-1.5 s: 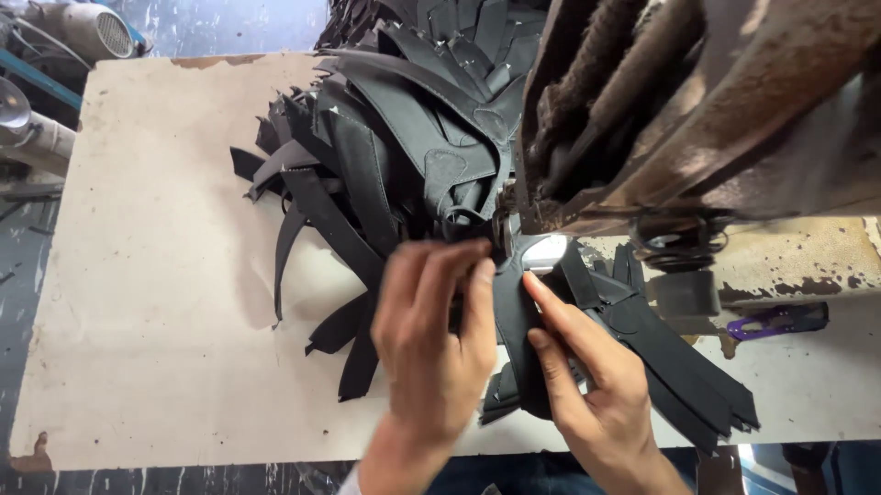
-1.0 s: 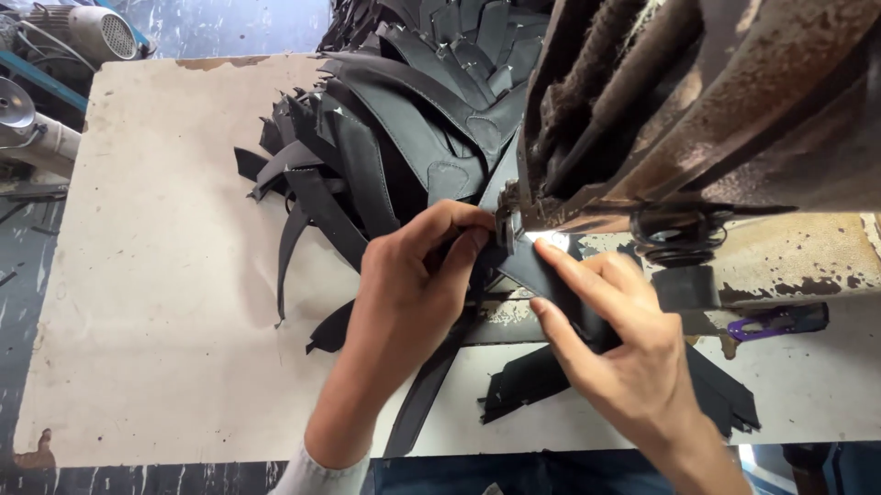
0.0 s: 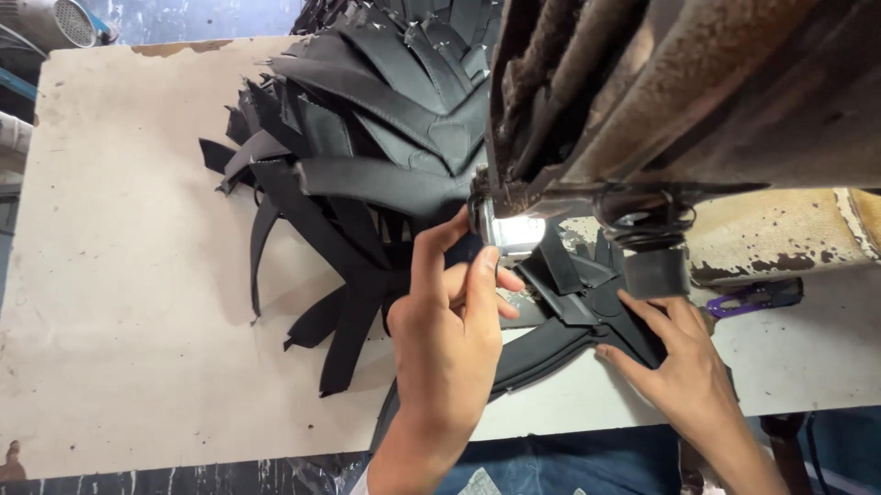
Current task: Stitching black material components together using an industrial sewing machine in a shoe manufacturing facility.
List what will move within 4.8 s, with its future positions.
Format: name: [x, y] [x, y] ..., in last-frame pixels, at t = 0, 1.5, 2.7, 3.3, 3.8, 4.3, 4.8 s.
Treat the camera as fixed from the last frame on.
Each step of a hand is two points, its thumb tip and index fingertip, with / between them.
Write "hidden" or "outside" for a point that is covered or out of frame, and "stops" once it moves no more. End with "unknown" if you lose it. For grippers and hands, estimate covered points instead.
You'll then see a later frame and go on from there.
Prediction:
black Y-shaped sandal strap: [434, 190] [433, 118] [433, 118] [433, 118] [433, 118] hidden hidden
black Y-shaped sandal strap: [610, 302] [510, 389] [497, 250] [488, 238] [483, 268] [489, 251] [410, 175]
left hand: [492, 261]/[471, 215] [492, 312]/[483, 257] [460, 243]/[481, 214] [462, 265]/[465, 235] [446, 236]/[459, 173] [452, 225]/[466, 206] [488, 272]/[482, 226]
right hand: [602, 357]/[621, 299] [519, 432]/[536, 370] [494, 317]/[514, 246] [527, 278]/[532, 222] [520, 311]/[504, 256] [506, 298]/[519, 226] [545, 248]/[538, 231]

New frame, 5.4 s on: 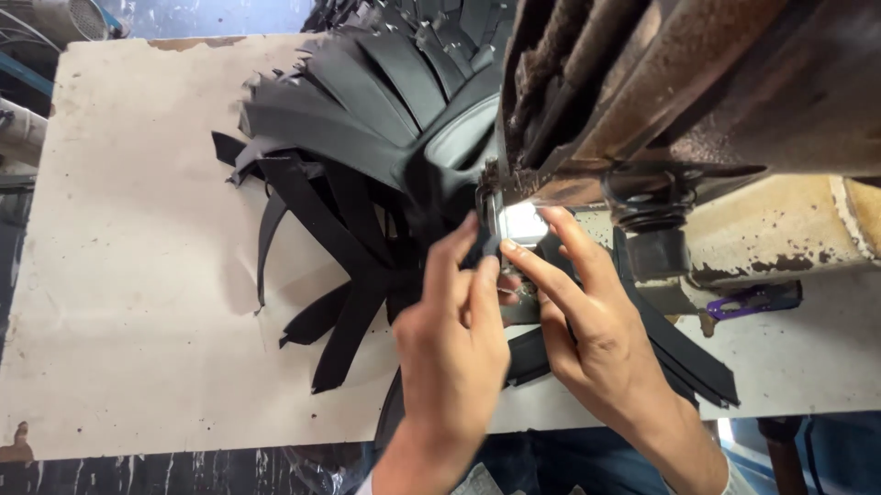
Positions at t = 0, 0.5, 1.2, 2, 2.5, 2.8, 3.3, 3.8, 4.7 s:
black Y-shaped sandal strap: [420, 172] [426, 207] [430, 200] stops
black Y-shaped sandal strap: hidden hidden [633, 311] [627, 323] [664, 357] [618, 423] [533, 432] [514, 365] [490, 277]
left hand: [493, 274]/[474, 221] [544, 348]/[534, 297] [421, 341]/[410, 303] [422, 342]/[412, 302] [415, 342]/[411, 305] [516, 390]/[536, 370] [514, 333]/[499, 242] [503, 259]/[497, 184] [476, 275]/[472, 235]
right hand: [555, 312]/[509, 249] [562, 327]/[524, 259] [652, 346]/[671, 304] [629, 365]/[652, 310] [684, 397]/[700, 345] [629, 470]/[662, 413] [524, 465]/[541, 392] [512, 416]/[529, 340] [512, 354]/[529, 274]

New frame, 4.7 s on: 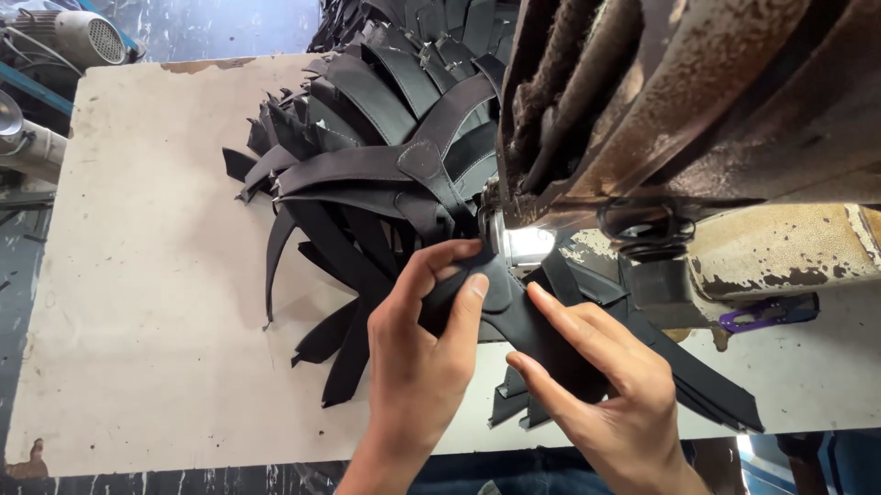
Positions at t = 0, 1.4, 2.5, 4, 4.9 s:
black Y-shaped sandal strap: [493, 292] [492, 269] [446, 212] [474, 118] [474, 118]
black Y-shaped sandal strap: [636, 330] [636, 330] hidden [654, 343] [509, 367]
left hand: [479, 290]/[474, 252] [474, 270]/[471, 247] [470, 263]/[478, 239] [569, 366]/[541, 313] [494, 279]/[488, 216]
right hand: [516, 366]/[531, 288] [506, 324]/[502, 266] [536, 247]/[530, 230] [663, 380]/[678, 324] [514, 414]/[526, 344]

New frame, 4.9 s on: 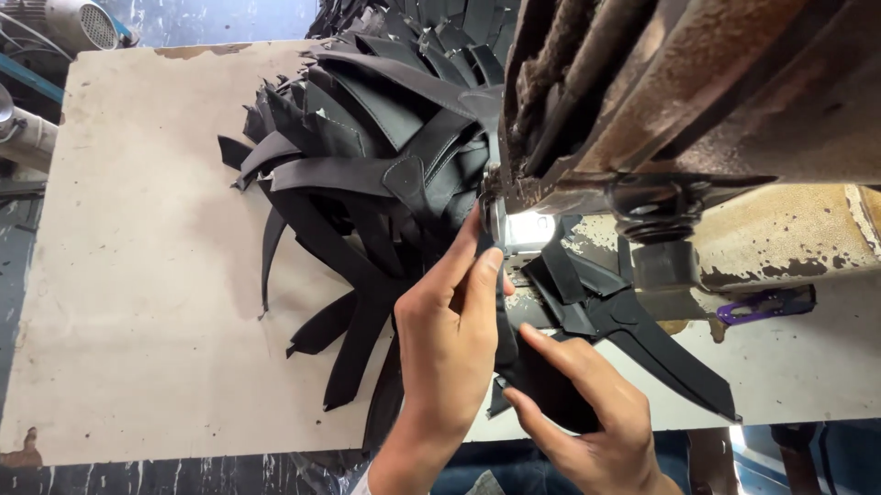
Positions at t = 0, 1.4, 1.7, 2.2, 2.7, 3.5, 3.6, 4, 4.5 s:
black Y-shaped sandal strap: [509, 353] [492, 223] [479, 241] [484, 235] [408, 115] [413, 171] [415, 175] [392, 138] [392, 138]
black Y-shaped sandal strap: [624, 316] [624, 316] [624, 316] [624, 316] [624, 316] [624, 316] [625, 305] [642, 330] [510, 376]
left hand: [495, 264]/[489, 200] [465, 228]/[477, 202] [472, 252]/[465, 218] [457, 227]/[467, 204] [481, 249]/[477, 204] [560, 345]/[522, 270] [558, 355]/[526, 275] [561, 362]/[539, 298] [495, 305]/[476, 240]
right hand: [513, 402]/[526, 331] [524, 261]/[522, 204] [500, 300]/[506, 234] [496, 302]/[511, 232] [547, 239]/[542, 214] [629, 342]/[643, 306] [641, 333]/[646, 307] [648, 362]/[664, 315] [510, 417]/[529, 346]

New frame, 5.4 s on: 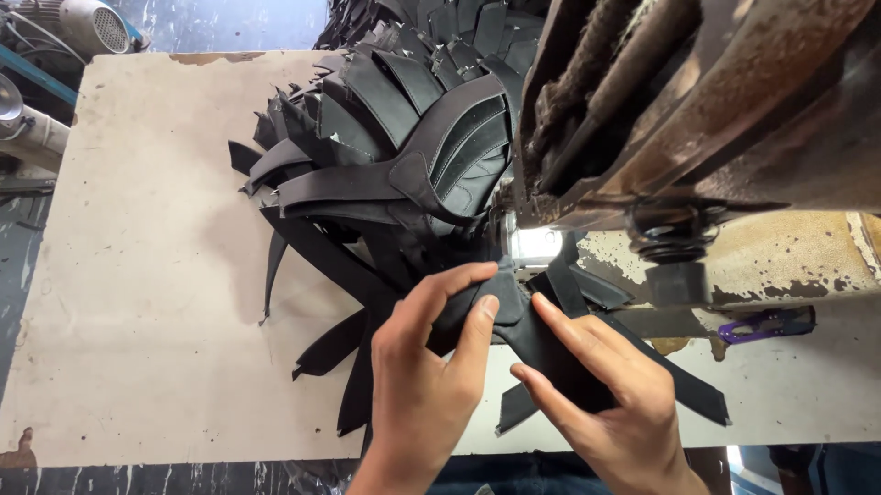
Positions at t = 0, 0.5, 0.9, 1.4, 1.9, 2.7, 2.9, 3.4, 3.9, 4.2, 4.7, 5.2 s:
black Y-shaped sandal strap: [502, 300] [508, 258] [513, 244] [501, 243] [503, 252] [384, 202] [383, 207] [406, 202] stops
black Y-shaped sandal strap: [603, 322] [603, 322] [603, 322] [603, 322] [603, 322] [603, 322] [603, 322] [603, 322] [629, 331] [642, 405] [522, 373] [530, 304]
left hand: [489, 311]/[490, 274] [486, 254]/[495, 216] [479, 231]/[498, 208] [485, 259]/[486, 226] [476, 239]/[484, 218] [497, 275]/[491, 232] [509, 285]/[488, 238] [572, 373]/[540, 299] [589, 362]/[552, 287] [573, 384]/[569, 363] [511, 297]/[493, 231] [508, 305]/[496, 236]
right hand: [517, 379]/[535, 300] [508, 327]/[534, 256] [506, 298]/[530, 234] [548, 283]/[556, 243] [530, 305]/[525, 247] [553, 244]/[564, 229] [539, 315]/[527, 258] [610, 369]/[631, 312] [629, 367]/[639, 310] [657, 428]/[654, 395] [516, 433]/[541, 373] [525, 393]/[537, 319]

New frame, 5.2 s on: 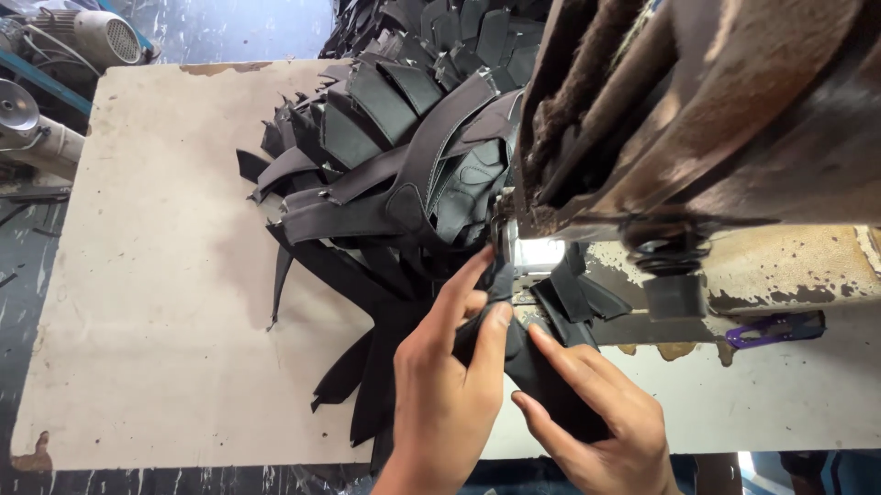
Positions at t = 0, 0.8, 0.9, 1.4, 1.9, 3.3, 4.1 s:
black Y-shaped sandal strap: [509, 337] [508, 276] [508, 272] [512, 264] [509, 247] [375, 201] [394, 225]
left hand: [501, 319]/[489, 250] [487, 265]/[489, 226] [484, 256]/[493, 219] [484, 236]/[491, 204] [480, 261]/[489, 238] [473, 263]/[487, 240] [537, 322]/[510, 275]
right hand: [521, 406]/[532, 333] [512, 338]/[532, 270] [512, 332]/[532, 267] [508, 315]/[528, 254] [540, 275]/[544, 234] [547, 263]/[536, 231] [574, 330]/[525, 266]

